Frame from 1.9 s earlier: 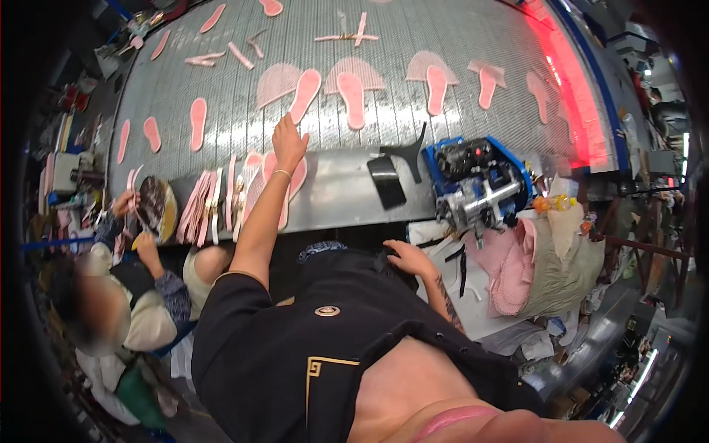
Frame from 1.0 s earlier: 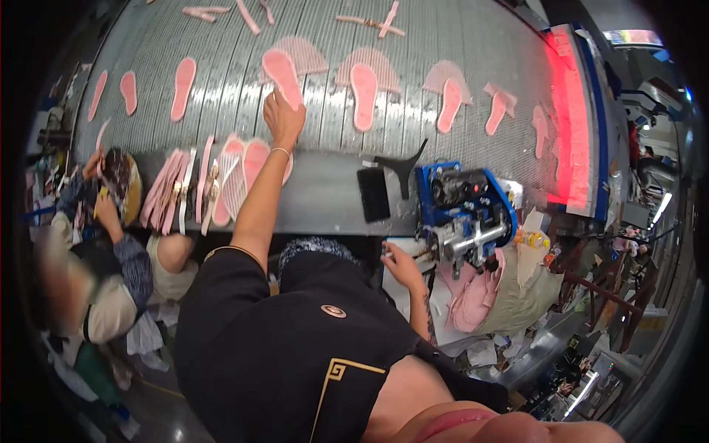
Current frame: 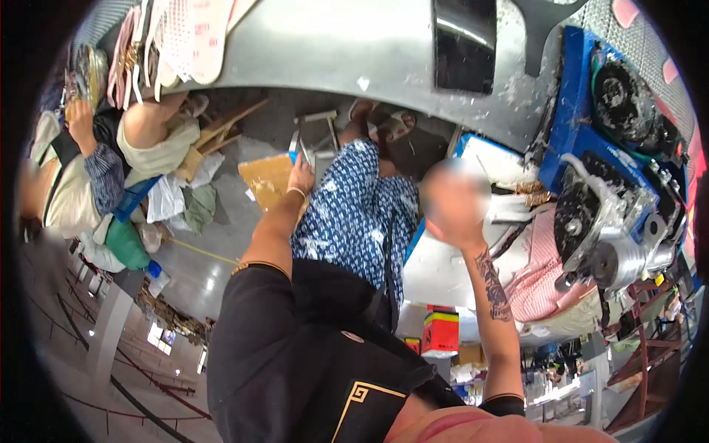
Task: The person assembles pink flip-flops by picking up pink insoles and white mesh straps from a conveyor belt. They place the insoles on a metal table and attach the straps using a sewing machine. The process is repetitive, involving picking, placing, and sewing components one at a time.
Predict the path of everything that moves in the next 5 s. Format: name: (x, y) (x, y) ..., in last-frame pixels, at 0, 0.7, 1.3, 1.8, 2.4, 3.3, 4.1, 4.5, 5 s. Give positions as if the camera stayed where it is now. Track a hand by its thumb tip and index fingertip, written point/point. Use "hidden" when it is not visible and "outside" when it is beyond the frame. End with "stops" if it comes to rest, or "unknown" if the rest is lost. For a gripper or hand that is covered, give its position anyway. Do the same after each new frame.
stool with cardboard seat: (271, 181) (292, 133) hidden hidden hidden hidden hidden hidden hidden
left hand: (309, 179)/(306, 177) (337, 106)/(338, 105) (315, 102)/(316, 96) (325, 97)/(326, 90) (322, 88)/(323, 83) (349, 80)/(350, 73) (342, 82)/(344, 74) (344, 78)/(346, 70) (352, 73)/(351, 69)
right hand: (431, 210)/(430, 189) (427, 213)/(433, 195) (428, 208)/(434, 192) (435, 207)/(442, 193) (428, 212)/(432, 202) (450, 202)/(450, 175) (499, 251)/(508, 258) (534, 257)/(543, 280) (538, 271)/(552, 283)

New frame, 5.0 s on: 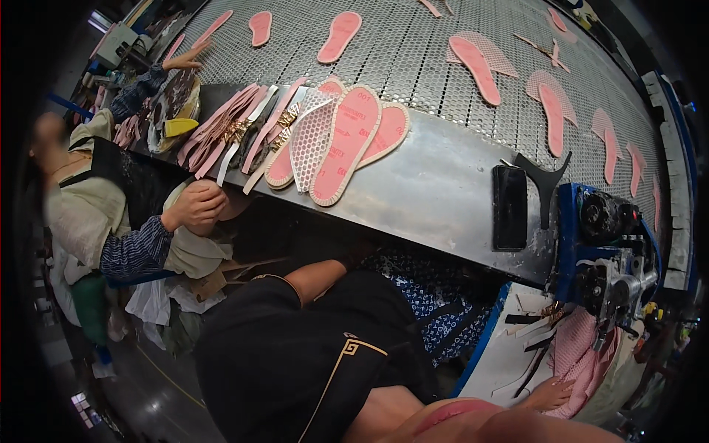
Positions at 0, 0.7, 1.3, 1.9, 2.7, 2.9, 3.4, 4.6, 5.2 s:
pink mesh shoe upper: hidden hidden (572, 370) (557, 416) (517, 335) (536, 343) (547, 312) (495, 209) (502, 175)
left hand: (384, 247)/(380, 244) (369, 264)/(367, 257) (368, 258)/(368, 251) (371, 255)/(372, 247) (547, 324)/(537, 329) (578, 316)/(559, 336) (589, 272)/(580, 293) (511, 250)/(508, 243) (476, 132)/(497, 124)
right hand: (561, 380)/(577, 381) (564, 372)/(568, 376) (577, 400)/(585, 401) outside/(565, 438) (535, 391)/(546, 366) (535, 393)/(548, 382) (563, 363)/(571, 348) (488, 276)/(534, 229) (522, 203)/(526, 176)

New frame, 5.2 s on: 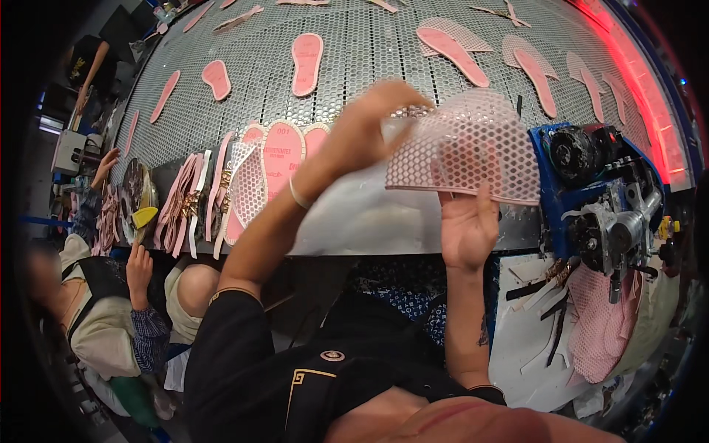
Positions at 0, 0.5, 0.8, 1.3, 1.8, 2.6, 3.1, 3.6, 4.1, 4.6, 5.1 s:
pink insole: (306, 64) (310, 57) (268, 60) (334, 29) (382, 73) stops
pink mesh shoe upper: (465, 150) (465, 100) (374, 1) (393, 45) stops
left hand: (409, 122)/(429, 105) (319, 72)/(290, 52) (281, 84)/(238, 69) (348, 62)/(298, 37) (437, 169)/(408, 120) (433, 168)/(417, 127) (421, 164)/(411, 127) (412, 165)/(407, 131) (420, 168)/(416, 135) (426, 169)/(419, 135) (416, 99)/(404, 72)
right hand: (486, 186)/(484, 151) (513, 135)/(500, 96) (415, 14)/outside (409, 214)/(393, 199) (556, 335)/(570, 338) (586, 329)/(605, 332) (574, 323)/(592, 322) stops

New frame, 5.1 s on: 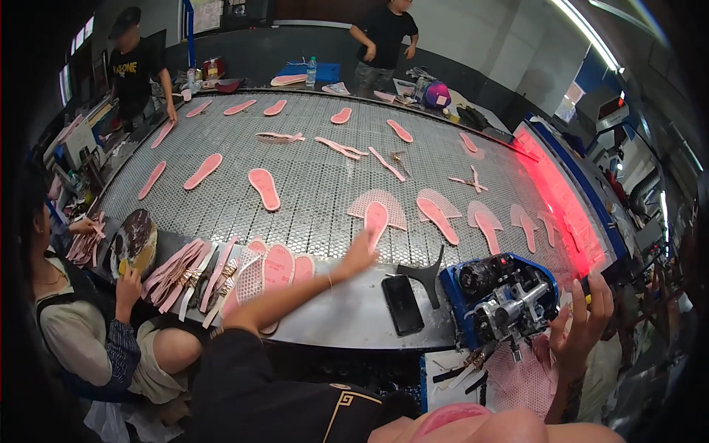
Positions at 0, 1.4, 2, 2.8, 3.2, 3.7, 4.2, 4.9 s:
left hand: (377, 250)/(372, 230) (376, 216)/(371, 223) (366, 264)/(362, 266) (366, 265)/(360, 268) (366, 265)/(359, 269) stops
right hand: (570, 306)/(580, 282) (422, 417)/(418, 411) (421, 397)/(417, 396) (420, 397)/(416, 397) (421, 398)/(416, 396) stops

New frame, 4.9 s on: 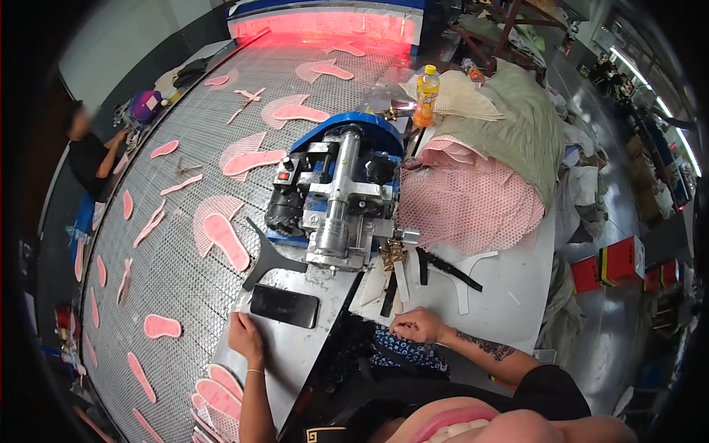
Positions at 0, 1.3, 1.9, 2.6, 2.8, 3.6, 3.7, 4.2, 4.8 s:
left hand: (240, 314)/(242, 318) (243, 312)/(245, 317) (243, 314)/(247, 320) (243, 315)/(246, 320) (242, 315)/(245, 321) (242, 313)/(245, 318) (243, 313)/(246, 318) (242, 313)/(246, 318) (66, 239)/(62, 243)
right hand: (396, 331)/(394, 332) (441, 222)/(448, 198) (444, 221)/(448, 197) (446, 219)/(449, 198) (445, 220)/(448, 197) (448, 215)/(449, 194) (449, 215)/(449, 194) (448, 213)/(449, 196) (490, 188)/(492, 176)

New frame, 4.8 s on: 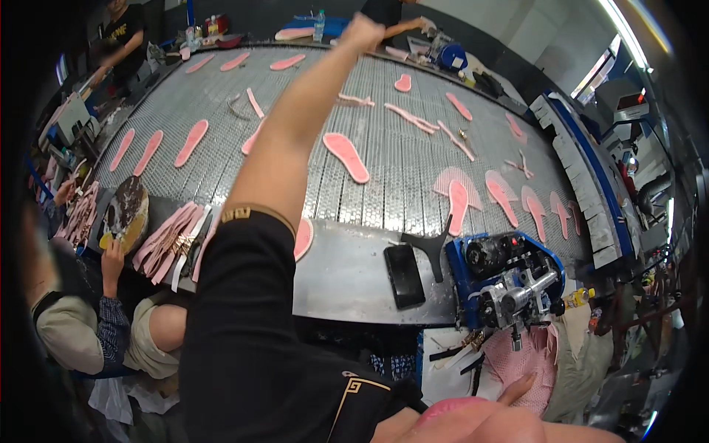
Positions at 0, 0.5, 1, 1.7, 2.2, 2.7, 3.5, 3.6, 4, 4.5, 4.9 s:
pink mesh shoe upper: (526, 360) (546, 382) (419, 327) (466, 367) (469, 337) (466, 364) (424, 315) (437, 311) (440, 308) (428, 321) (432, 332)
left hand: (373, 27)/(359, 19) (405, 213)/(418, 225) (410, 312)/(420, 307) (483, 331)/(472, 351) (473, 309)/(463, 325) (476, 330)/(468, 346) outside (433, 72)/(438, 73) (440, 263)/(440, 276) (438, 286)/(425, 301) (445, 295)/(436, 310)
right hand: (528, 372)/(535, 369) (543, 409)/(562, 387) (430, 359)/(454, 332) (473, 402)/(481, 390) (486, 365)/(486, 355) (467, 400)/(477, 386) (443, 348)/(445, 331) (453, 343)/(455, 329) (451, 343)/(454, 328) (435, 346)/(432, 337) (443, 360)/(442, 351)

